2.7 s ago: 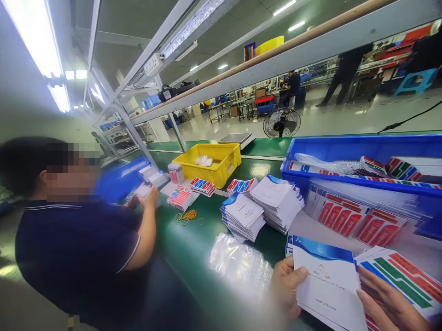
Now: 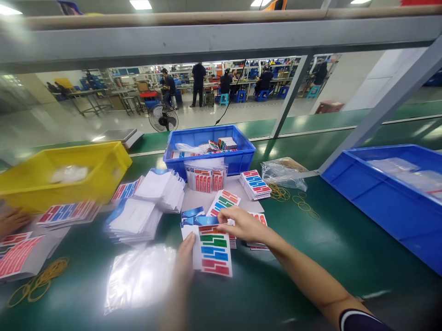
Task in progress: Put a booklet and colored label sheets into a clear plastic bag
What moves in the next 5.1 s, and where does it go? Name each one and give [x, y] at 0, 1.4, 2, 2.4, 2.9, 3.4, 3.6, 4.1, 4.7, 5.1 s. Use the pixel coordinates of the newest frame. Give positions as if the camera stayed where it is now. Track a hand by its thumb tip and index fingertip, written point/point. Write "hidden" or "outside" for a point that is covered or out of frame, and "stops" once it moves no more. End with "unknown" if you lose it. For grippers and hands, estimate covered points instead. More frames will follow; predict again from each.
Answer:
white and blue booklet: [198, 234] [230, 252] [233, 254] [233, 254] [233, 254] [232, 253] [232, 253] [233, 253] [233, 254] [234, 261]
red label sheet: [258, 225] [258, 225] [257, 226] [257, 226] [256, 225] [256, 227] [256, 227] [257, 225] [256, 226] [250, 238]
left hand: [195, 233]/[198, 230] [210, 241]/[209, 232] [212, 241]/[213, 235] [213, 241]/[213, 235] [213, 240]/[214, 236] [212, 239]/[213, 234] [213, 240]/[213, 235] [213, 240]/[214, 235] [214, 240]/[214, 235] [208, 235]/[212, 234]
right hand: [219, 227]/[223, 226] [258, 244]/[259, 229] [259, 235]/[256, 233] unknown

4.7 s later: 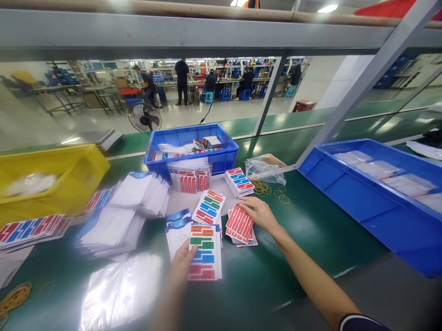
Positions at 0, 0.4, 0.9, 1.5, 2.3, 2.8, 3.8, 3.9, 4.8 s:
white and blue booklet: [218, 255] [220, 261] hidden hidden [218, 249] [210, 263] hidden hidden [221, 260]
multicolored label sheet: [202, 252] [204, 253] hidden hidden [188, 291] [193, 277] [198, 282] [198, 282] [202, 295]
red label sheet: [240, 223] [231, 239] [209, 262] [200, 277] [213, 278] [213, 294] [221, 302] [222, 301] [221, 292]
clear plastic bag: [122, 291] [122, 291] [122, 291] [122, 291] [122, 287] [185, 258] [196, 262] [198, 266] [183, 294]
left hand: [198, 243]/[200, 237] [193, 238]/[198, 236] [207, 262]/[211, 253] [153, 280]/[152, 273] [119, 300]/[115, 299] [197, 292]/[197, 304] [209, 295]/[210, 303] [208, 295]/[208, 306] [185, 299]/[184, 315]
right hand: [241, 206]/[238, 206] [230, 223]/[234, 229] [213, 252]/[212, 230] [213, 264]/[208, 269] [216, 261]/[217, 241] [211, 280]/[203, 281] [214, 288]/[220, 297] [213, 288]/[218, 300] [223, 277]/[222, 284]

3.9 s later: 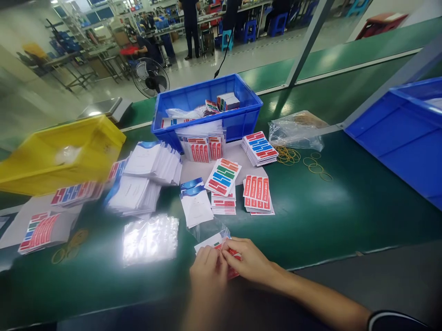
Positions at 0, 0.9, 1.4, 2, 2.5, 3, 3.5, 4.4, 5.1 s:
white and blue booklet: hidden [233, 228] [262, 222] [265, 232] [269, 233] [270, 235] [268, 235] [256, 230] [244, 231]
multicolored label sheet: [209, 244] [213, 255] [225, 236] [235, 244] [237, 245] [238, 243] [237, 243] [225, 235] [214, 232]
red label sheet: [232, 261] [232, 254] [253, 244] [262, 257] [265, 259] [264, 260] [263, 259] [249, 252] [236, 253]
clear plastic bag: [209, 232] [194, 254] [200, 248] [207, 256] [207, 255] [208, 252] [208, 248] [201, 243] [199, 241]
left hand: [219, 254]/[219, 263] [197, 257]/[197, 269] [214, 248]/[215, 257] [228, 248]/[230, 257] [228, 248]/[230, 255] [231, 247]/[233, 252] [231, 247]/[234, 251] [226, 246]/[228, 246] [225, 247]/[227, 247]
right hand: [224, 251]/[229, 260] [234, 243]/[233, 248] [259, 241]/[250, 225] [266, 246]/[256, 237] [270, 249]/[257, 240] [270, 250]/[257, 243] [268, 249]/[254, 242] [253, 242]/[244, 234] [241, 243]/[233, 235]

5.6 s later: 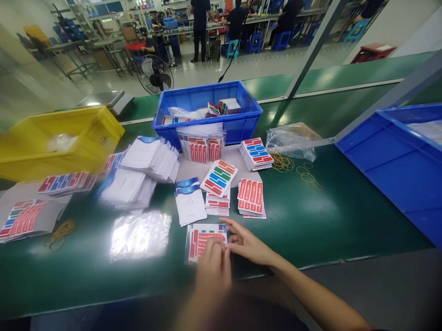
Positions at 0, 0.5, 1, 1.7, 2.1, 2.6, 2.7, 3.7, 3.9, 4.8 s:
red label sheet: [211, 244] [209, 246] [222, 241] [227, 250] [224, 247] [218, 221] [215, 209] [194, 149] stops
clear plastic bag: [206, 244] [208, 244] [220, 242] [225, 250] [222, 247] [217, 220] [214, 209] [194, 147] stops
left hand: [225, 252]/[229, 255] [212, 217]/[211, 221] [210, 216]/[207, 222] [219, 224]/[217, 228] [215, 222]/[215, 226] [185, 205]/[190, 207] [177, 203]/[183, 205] [165, 195]/[167, 196] [173, 195]/[175, 198] [181, 197]/[181, 193]
right hand: [226, 248]/[220, 222] [224, 210]/[222, 218] [224, 215]/[226, 218] [222, 225]/[223, 227] [221, 223]/[222, 225] [215, 202]/[218, 209] [211, 191]/[214, 198] [191, 222]/[185, 215] [195, 214]/[183, 209] [231, 175]/[235, 168]

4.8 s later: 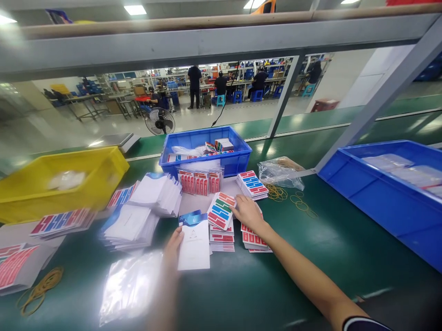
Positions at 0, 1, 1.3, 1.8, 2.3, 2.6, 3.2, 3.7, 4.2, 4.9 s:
white and blue booklet: [193, 242] [193, 240] [193, 240] [188, 239] [186, 238] [188, 237] [186, 226] [211, 242] [220, 247] hidden
multicolored label sheet: [221, 211] [221, 210] [221, 211] [221, 218] [221, 222] [223, 222] [198, 239] [195, 242] [204, 247] [211, 261]
red label sheet: [253, 234] [253, 234] [253, 234] [253, 234] [253, 234] [253, 234] [253, 234] [254, 226] [258, 218] [220, 265]
left hand: [187, 231]/[186, 228] [184, 231]/[183, 225] [184, 232]/[182, 226] [179, 230]/[179, 230] [176, 230]/[177, 229] [178, 232]/[181, 227] [188, 233]/[197, 227] [187, 236]/[197, 233] [198, 237]/[203, 237] [217, 267]/[223, 252]
right hand: [232, 206]/[235, 199] [231, 206]/[237, 200] [232, 207]/[238, 201] [219, 209]/[216, 201] [222, 249]/[211, 214] [227, 234]/[218, 228] [215, 271]/[206, 243] [254, 233]/[257, 223] [263, 207]/[263, 211] [234, 248]/[232, 231]

